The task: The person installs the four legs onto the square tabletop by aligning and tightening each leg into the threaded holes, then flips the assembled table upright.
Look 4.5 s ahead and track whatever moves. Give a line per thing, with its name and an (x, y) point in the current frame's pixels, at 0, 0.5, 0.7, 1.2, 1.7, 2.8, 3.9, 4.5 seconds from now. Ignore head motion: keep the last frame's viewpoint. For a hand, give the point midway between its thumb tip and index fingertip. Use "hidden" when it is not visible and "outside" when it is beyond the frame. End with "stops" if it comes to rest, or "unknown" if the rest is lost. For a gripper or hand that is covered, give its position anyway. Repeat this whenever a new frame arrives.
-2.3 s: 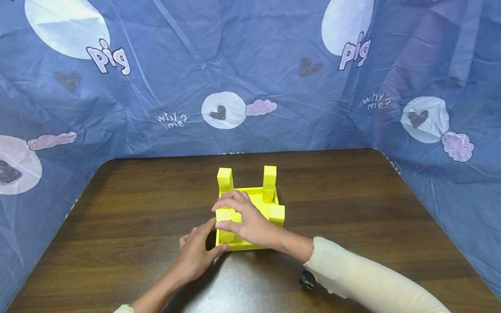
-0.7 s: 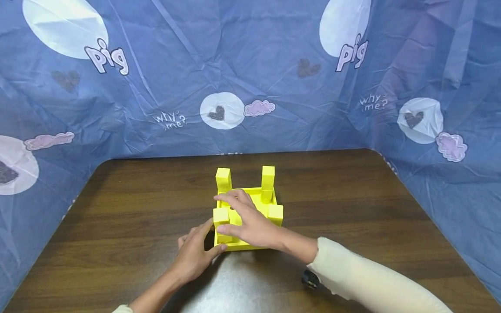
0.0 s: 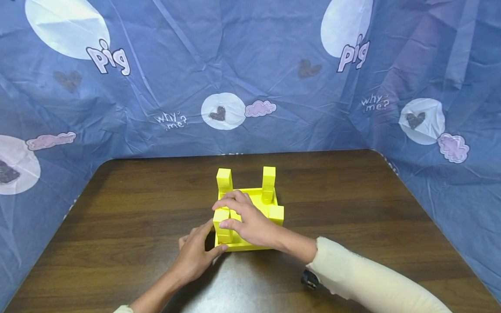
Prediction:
left hand: (223, 227) (223, 227) (223, 227) (213, 227) (209, 221) (219, 225) (212, 227) (213, 223)
right hand: (216, 215) (215, 214) (214, 211) (230, 198) (263, 187) (276, 219) (280, 212) (282, 213)

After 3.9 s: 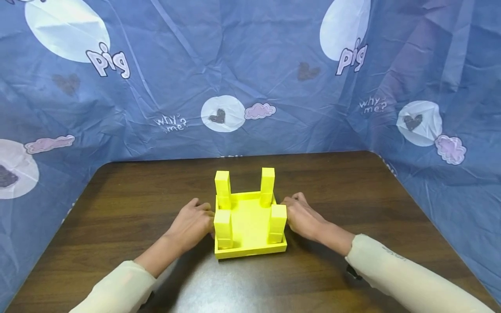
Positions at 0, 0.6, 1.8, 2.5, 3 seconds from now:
yellow square table leg: (223, 229) (224, 222) (227, 176) (228, 163) hidden
yellow square tabletop with attached legs: (250, 225) (254, 223) (261, 215) stops
left hand: (212, 229) (214, 225) (215, 220) (218, 212) (216, 208)
right hand: (280, 213) (283, 214) (292, 211) (294, 209) (294, 205)

